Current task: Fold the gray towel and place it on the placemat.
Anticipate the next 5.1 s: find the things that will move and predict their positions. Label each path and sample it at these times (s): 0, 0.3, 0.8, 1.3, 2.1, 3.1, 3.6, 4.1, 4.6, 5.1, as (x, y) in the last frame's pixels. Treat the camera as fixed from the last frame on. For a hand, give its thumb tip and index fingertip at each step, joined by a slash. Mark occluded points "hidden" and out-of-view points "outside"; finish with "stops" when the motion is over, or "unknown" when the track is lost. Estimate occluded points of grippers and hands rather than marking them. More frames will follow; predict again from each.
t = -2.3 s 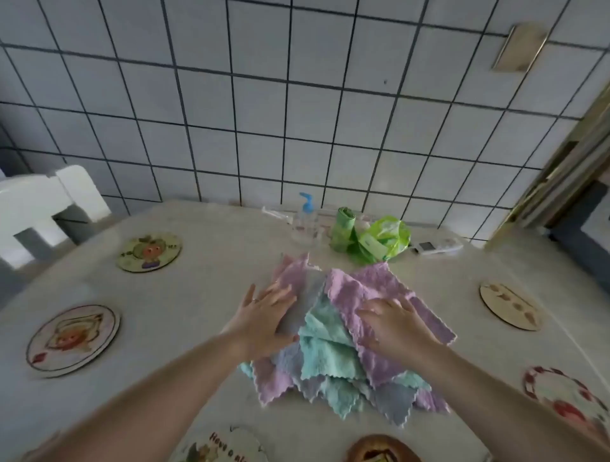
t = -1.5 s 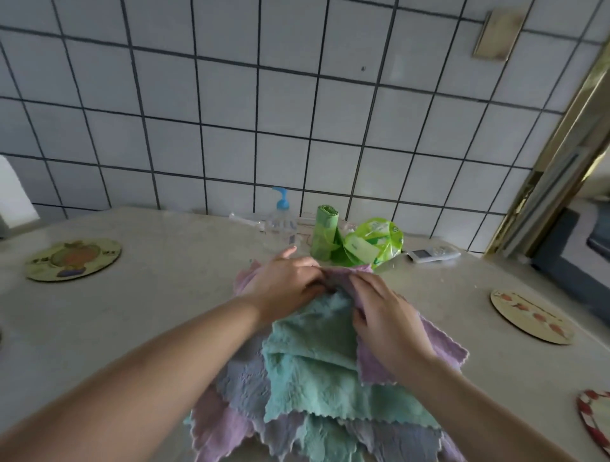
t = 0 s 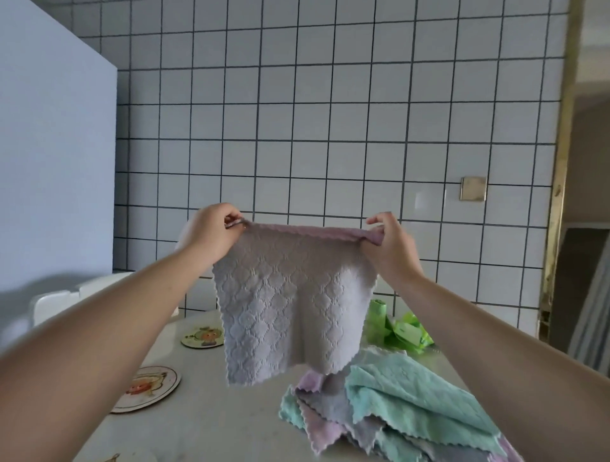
gray towel with purple reverse: (294, 300) (288, 343) outside outside outside outside outside outside outside outside
left hand: (243, 224)/(243, 224) (232, 275)/(236, 272) outside outside outside outside outside outside outside outside
right hand: (366, 238)/(366, 223) (365, 299)/(350, 285) outside outside (350, 461)/outside outside outside/(330, 460) outside/(278, 453) outside (281, 451)/(285, 451)

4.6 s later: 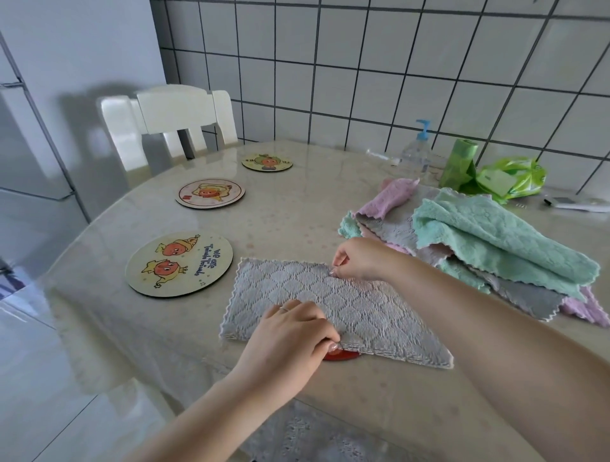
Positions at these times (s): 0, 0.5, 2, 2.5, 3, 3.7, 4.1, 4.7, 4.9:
gray towel with purple reverse: (329, 308) (337, 301) (333, 331) (330, 319) (325, 269) (326, 271) (324, 270) (318, 274) (318, 274)
left hand: (331, 347)/(333, 348) (319, 332)/(325, 338) (281, 379)/(306, 344) (291, 356)/(308, 346) (295, 252)/(279, 223) (298, 266)/(290, 244) (289, 236)/(287, 221) (308, 259)/(295, 236) (308, 260)/(290, 236)
right hand: (331, 271)/(332, 267) (342, 254)/(346, 255) (399, 350)/(371, 336) (383, 353)/(371, 349) (353, 249)/(353, 259) (351, 244)/(357, 257) (349, 228)/(352, 222) (315, 264)/(329, 238) (324, 265)/(343, 239)

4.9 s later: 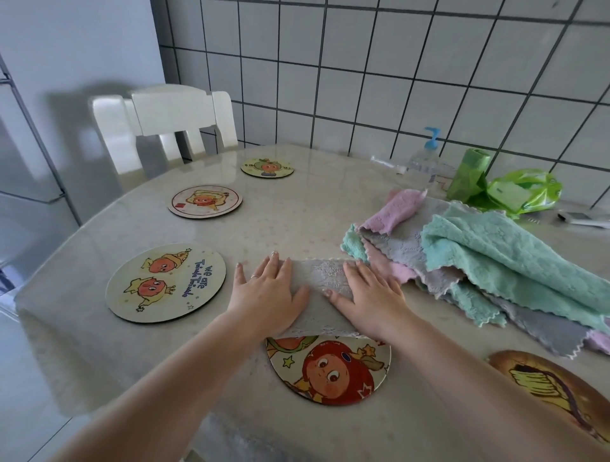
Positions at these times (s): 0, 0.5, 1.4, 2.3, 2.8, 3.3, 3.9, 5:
gray towel with purple reverse: (319, 297) (324, 296) (322, 256) (269, 176) (263, 157) (267, 165) stops
left hand: (307, 282)/(289, 253) (271, 277)/(268, 258) (286, 253)/(291, 232) (239, 166)/(247, 155) (242, 147)/(252, 143) (251, 154)/(259, 152) (265, 157)/(271, 160) (295, 168)/(304, 162)
right hand: (325, 287)/(345, 257) (366, 287)/(365, 271) (344, 254)/(352, 238) (293, 182)/(291, 163) (280, 160)/(282, 153) (284, 172)/(284, 161) (267, 155)/(278, 159) (323, 172)/(336, 165)

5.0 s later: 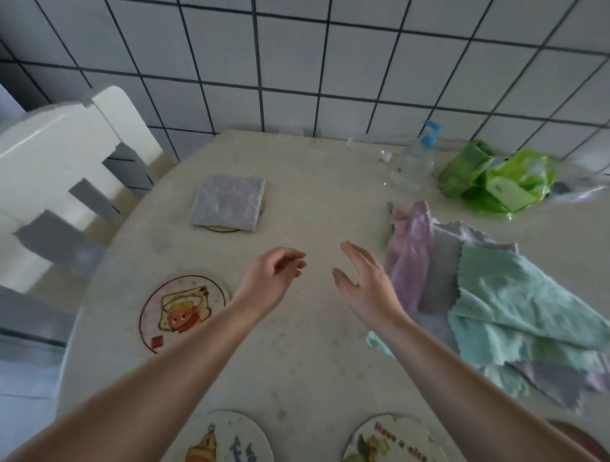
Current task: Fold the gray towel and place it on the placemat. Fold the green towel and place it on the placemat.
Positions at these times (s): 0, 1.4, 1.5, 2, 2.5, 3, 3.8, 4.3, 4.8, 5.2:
green towel with pink reverse: (519, 310) (514, 323) (522, 326) outside outside outside outside outside (403, 460) (401, 451)
left hand: (293, 261)/(305, 258) (493, 285)/(493, 287) (507, 312)/(501, 304) outside outside outside outside outside outside outside/(305, 456)
right hand: (334, 269)/(341, 242) (496, 271)/(501, 267) (514, 277)/(517, 266) outside outside outside outside (450, 413)/(449, 410) (445, 397)/(447, 401) (442, 394)/(439, 384)

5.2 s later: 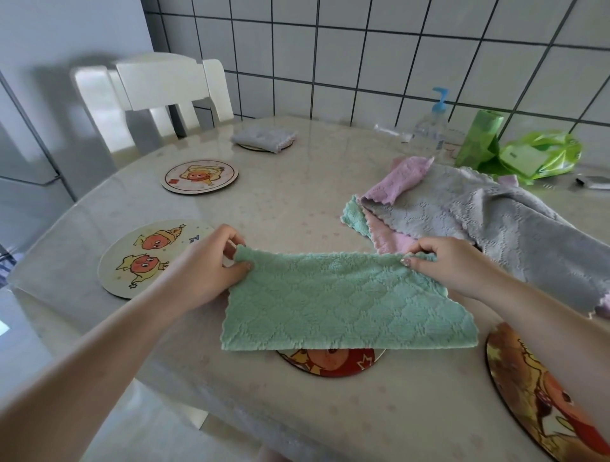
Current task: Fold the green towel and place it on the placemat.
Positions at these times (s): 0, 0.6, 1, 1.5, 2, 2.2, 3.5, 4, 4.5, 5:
green towel with pink reverse: (343, 302) (339, 303) (339, 303) (331, 301) (338, 304) (346, 307) (341, 354) (338, 357) (339, 311) (326, 274)
left hand: (256, 262)/(244, 247) (330, 278)/(337, 251) (311, 292)/(295, 249) (351, 353)/(352, 347) (342, 343)/(349, 345) (327, 350)/(332, 350) (262, 345)/(288, 286) (271, 430)/(308, 398) (294, 326)/(292, 330) (288, 251)/(265, 204)
right hand: (402, 261)/(402, 260) (332, 285)/(335, 251) (380, 298)/(389, 256) (337, 259)/(329, 251) (325, 266)/(334, 267) (333, 256)/(338, 252) (394, 363)/(370, 304) (433, 422)/(389, 409) (405, 342)/(389, 321) (356, 240)/(360, 248)

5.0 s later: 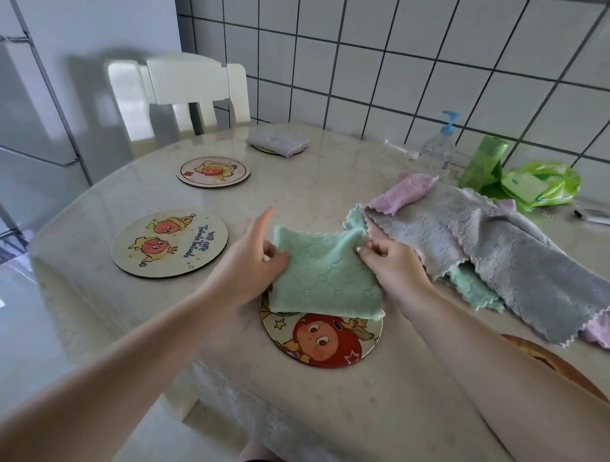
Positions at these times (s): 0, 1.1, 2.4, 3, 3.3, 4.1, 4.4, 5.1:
green towel with pink reverse: (324, 273) (323, 278) (319, 279) (323, 257) (320, 221) (215, 165) (214, 169) (220, 166)
left hand: (291, 248)/(273, 202) (292, 239)/(297, 224) (284, 275)/(272, 237) (292, 244)/(299, 217) (287, 211)/(293, 187) (191, 155)/(209, 142) (184, 160)/(209, 150) (217, 158)/(225, 162)
right hand: (356, 244)/(358, 252) (359, 246)/(366, 265) (347, 271)/(355, 247) (346, 248)/(350, 223) (351, 213)/(356, 193) (239, 167)/(237, 149) (234, 167)/(236, 160) (214, 170)/(237, 159)

